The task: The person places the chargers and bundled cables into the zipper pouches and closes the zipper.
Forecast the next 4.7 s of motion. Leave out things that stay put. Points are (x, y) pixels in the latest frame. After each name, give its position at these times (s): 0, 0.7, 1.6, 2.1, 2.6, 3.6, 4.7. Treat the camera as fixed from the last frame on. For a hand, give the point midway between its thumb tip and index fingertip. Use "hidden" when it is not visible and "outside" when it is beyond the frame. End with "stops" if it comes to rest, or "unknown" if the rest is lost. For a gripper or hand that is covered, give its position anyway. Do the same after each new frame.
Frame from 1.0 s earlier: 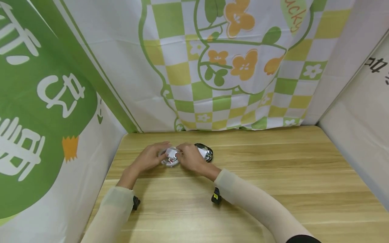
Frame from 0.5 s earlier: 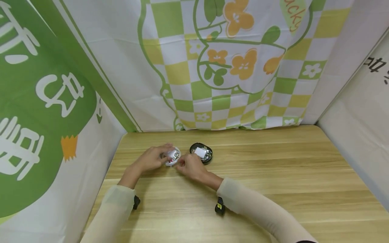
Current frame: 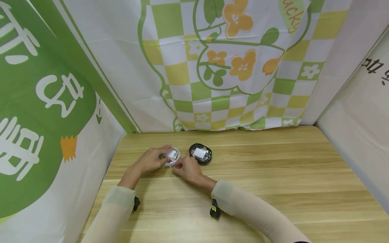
right hand: (169, 168) (166, 167) (168, 165) (170, 165) (170, 165) (176, 162) (176, 165)

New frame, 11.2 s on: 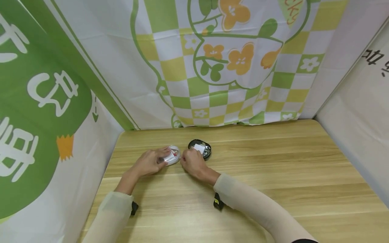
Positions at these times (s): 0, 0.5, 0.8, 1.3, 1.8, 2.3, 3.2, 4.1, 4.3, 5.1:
right hand: (178, 159) (175, 161) (175, 163) (178, 159) (181, 157) (180, 157) (174, 166) (178, 159) stops

